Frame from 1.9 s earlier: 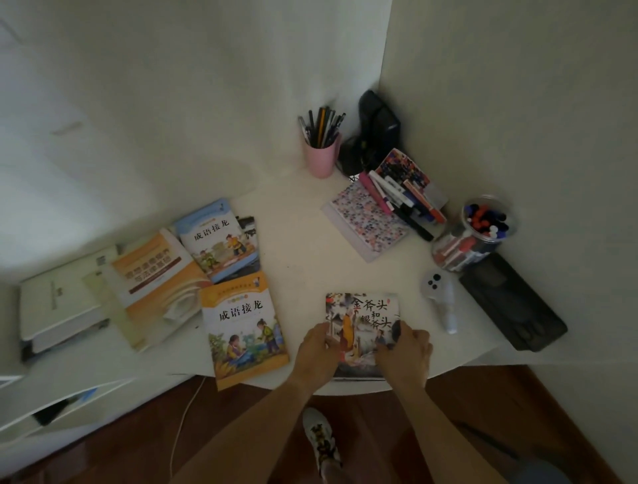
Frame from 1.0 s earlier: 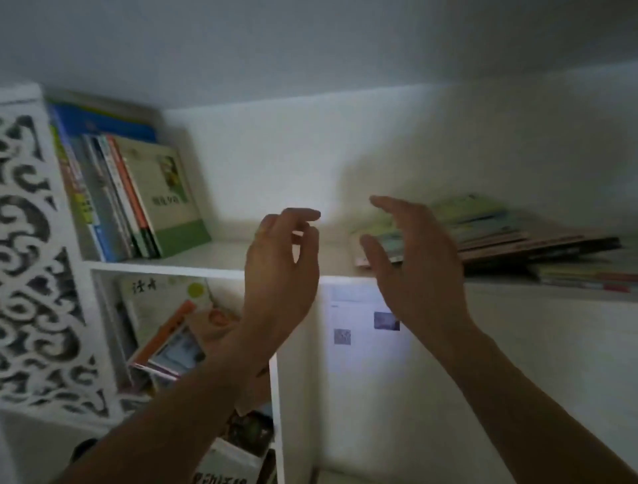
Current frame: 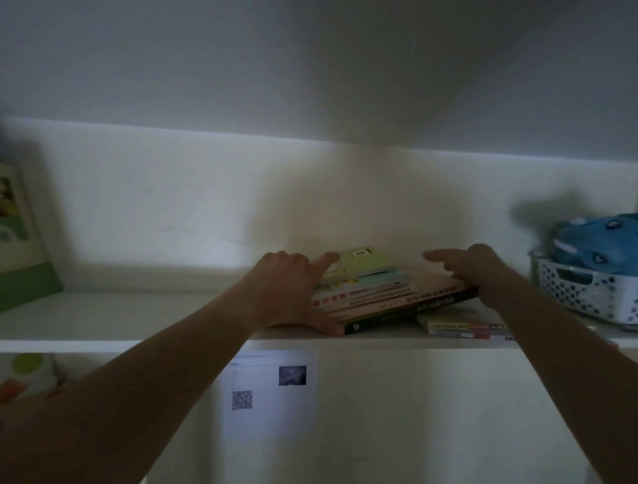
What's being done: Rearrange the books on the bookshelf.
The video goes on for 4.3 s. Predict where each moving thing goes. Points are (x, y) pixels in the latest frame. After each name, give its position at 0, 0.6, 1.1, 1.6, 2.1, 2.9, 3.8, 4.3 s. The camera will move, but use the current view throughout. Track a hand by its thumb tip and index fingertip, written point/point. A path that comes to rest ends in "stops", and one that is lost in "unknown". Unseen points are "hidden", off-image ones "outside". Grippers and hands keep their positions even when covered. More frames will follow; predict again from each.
bunch of pink, white and black-spined books: (389, 297) (213, 263) outside outside outside outside outside outside
pair of teal and green books: (357, 269) (193, 236) outside outside outside outside outside outside
left hand: (344, 329)/(338, 251) (189, 310)/(194, 229) (40, 290)/(38, 239) outside outside outside outside outside
right hand: (421, 254)/(448, 266) (216, 222)/(238, 235) outside/(35, 210) outside outside outside/(4, 223) outside/(19, 232) outside

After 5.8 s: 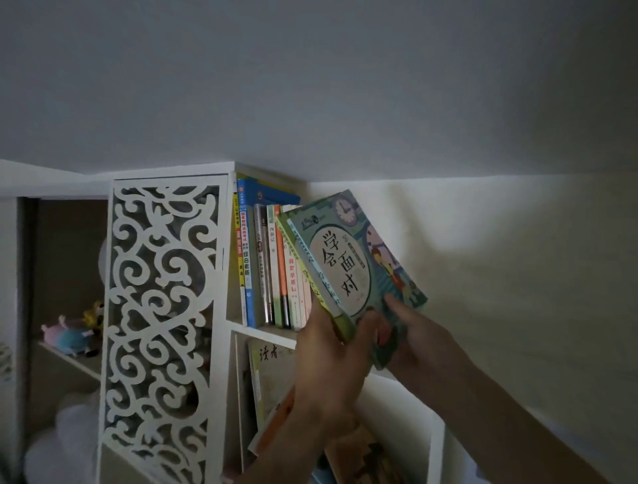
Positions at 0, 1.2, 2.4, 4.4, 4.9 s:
bunch of pink, white and black-spined books: hidden (297, 253) (312, 252) (297, 262) (297, 262)
pair of teal and green books: (351, 271) (329, 270) (332, 248) (320, 259) (320, 259)
brown paperback book: (266, 264) (266, 264) (267, 260) hidden (353, 260)
bunch of green, orange and lilac-spined books: (280, 274) (280, 274) (283, 250) (273, 262) (273, 262)
left hand: (374, 314)/(346, 286) (321, 305)/(312, 263) (294, 318)/(293, 284) unknown
right hand: (380, 298)/(364, 295) (321, 312)/(329, 280) (274, 287)/(338, 249) (301, 285)/(328, 261) (333, 296)/(342, 266)

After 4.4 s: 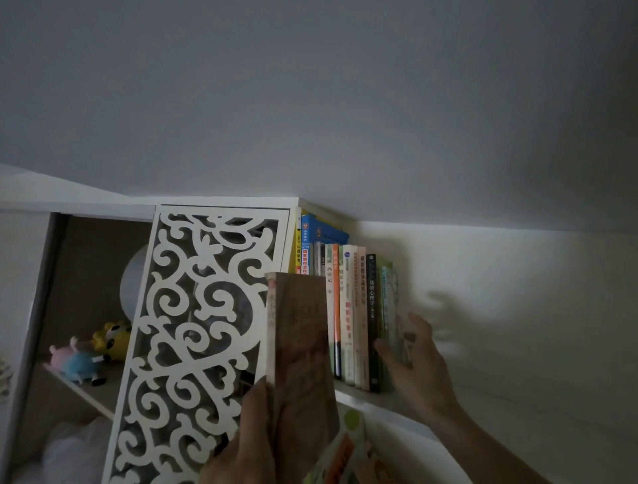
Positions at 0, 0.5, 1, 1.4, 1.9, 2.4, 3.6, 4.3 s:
brown paperback book: hidden (424, 310) (396, 310) stops
bunch of red and yellow workbooks: hidden hidden hidden hidden outside outside (633, 348) (385, 309)
right hand: (373, 336)/(397, 310) (412, 353)/(415, 317) (386, 371)/(395, 321) (386, 375)/(396, 316) (487, 431)/(475, 405) outside outside (422, 328)/(420, 312)

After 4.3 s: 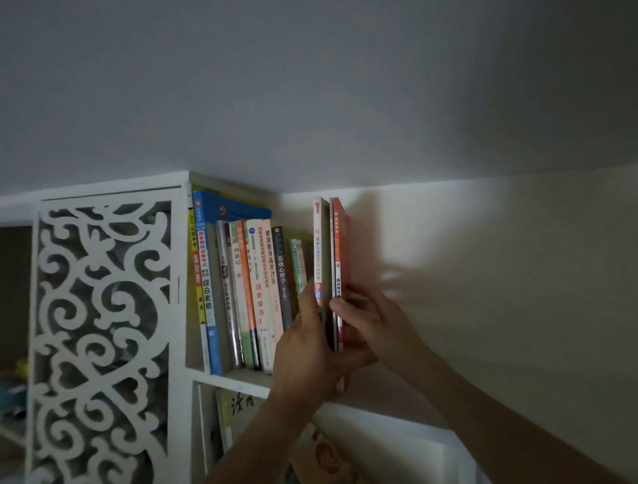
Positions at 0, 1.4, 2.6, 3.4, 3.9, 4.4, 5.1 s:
bunch of pink, white and black-spined books: (271, 294) (271, 294) (271, 294) (271, 294) (270, 278) (268, 264) (323, 272)
pair of teal and green books: (297, 269) (297, 269) (297, 269) (297, 269) (297, 265) (296, 262) (351, 280)
brown paperback book: (320, 288) (320, 288) (320, 288) hidden hidden (318, 301) (368, 339)
bunch of red and yellow workbooks: (332, 284) (348, 288) (363, 287) (333, 280) (286, 310) (146, 301) (181, 290)
bunch of green, orange and lilac-spined books: (241, 294) (241, 294) (241, 294) (241, 294) (241, 294) (238, 277) (284, 281)
left hand: (378, 345)/(321, 278) (354, 318)/(333, 267) (337, 305)/(368, 306) (331, 310)/(301, 295) (242, 353)/(224, 320) (75, 374)/(59, 322) (134, 346)/(121, 307)
right hand: (331, 301)/(333, 284) (332, 330)/(337, 290) (329, 335)/(341, 292) (325, 385)/(329, 308) (310, 330)/(331, 291) (216, 314)/(293, 267) (254, 321)/(347, 255)

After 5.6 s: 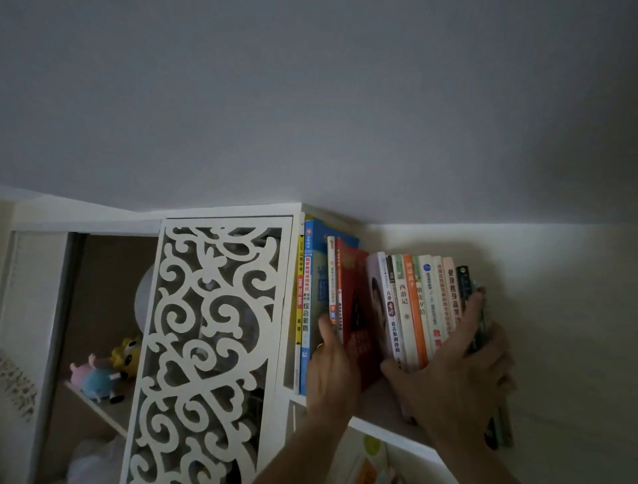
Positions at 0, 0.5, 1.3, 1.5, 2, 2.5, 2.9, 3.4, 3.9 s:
bunch of pink, white and black-spined books: (446, 304) (394, 306) (411, 337) stops
pair of teal and green books: (482, 314) (428, 312) (445, 350) stops
brown paperback book: (502, 399) (452, 363) (462, 349) stops
bunch of red and yellow workbooks: (349, 309) (334, 315) (339, 321) stops
bunch of green, orange and lilac-spined books: (407, 314) (364, 314) (373, 329) stops
left hand: (350, 336)/(325, 308) (346, 370)/(338, 366) outside/(331, 467) outside outside outside outside outside outside/(621, 296)
right hand: (382, 366)/(480, 298) (341, 357)/(423, 294) outside/(461, 451) outside outside outside outside outside outside

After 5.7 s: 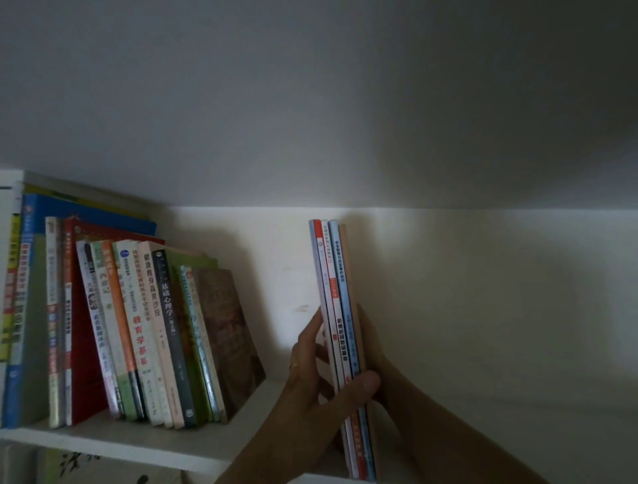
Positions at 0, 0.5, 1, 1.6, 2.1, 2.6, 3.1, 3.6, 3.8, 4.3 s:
bunch of pink, white and black-spined books: (155, 334) (155, 334) (155, 334) (155, 334) (155, 334) (155, 334) (157, 300) (236, 294) (285, 281) (246, 292)
pair of teal and green books: (199, 341) (199, 341) (199, 341) (199, 341) (199, 341) (199, 341) (199, 303) (273, 292) (316, 280) (283, 285)
brown paperback book: (229, 339) (229, 339) (229, 339) (229, 339) (229, 339) (229, 339) (229, 359) (290, 384) (292, 387) (296, 396)
bunch of magazines with a brown cover: (344, 344) (376, 345) (357, 345) (370, 319) (287, 323) outside outside outside (42, 305) (122, 308)
bunch of green, orange and lilac-spined books: (115, 329) (115, 329) (115, 329) (115, 329) (115, 329) (108, 316) (102, 304) (185, 302) (238, 293) (196, 296)
left hand: (377, 387)/(334, 304) (402, 403)/(364, 313) (387, 401)/(349, 312) (398, 389)/(352, 323) (324, 365)/(278, 318) outside outside outside (35, 345)/outside (131, 331)/(94, 296)

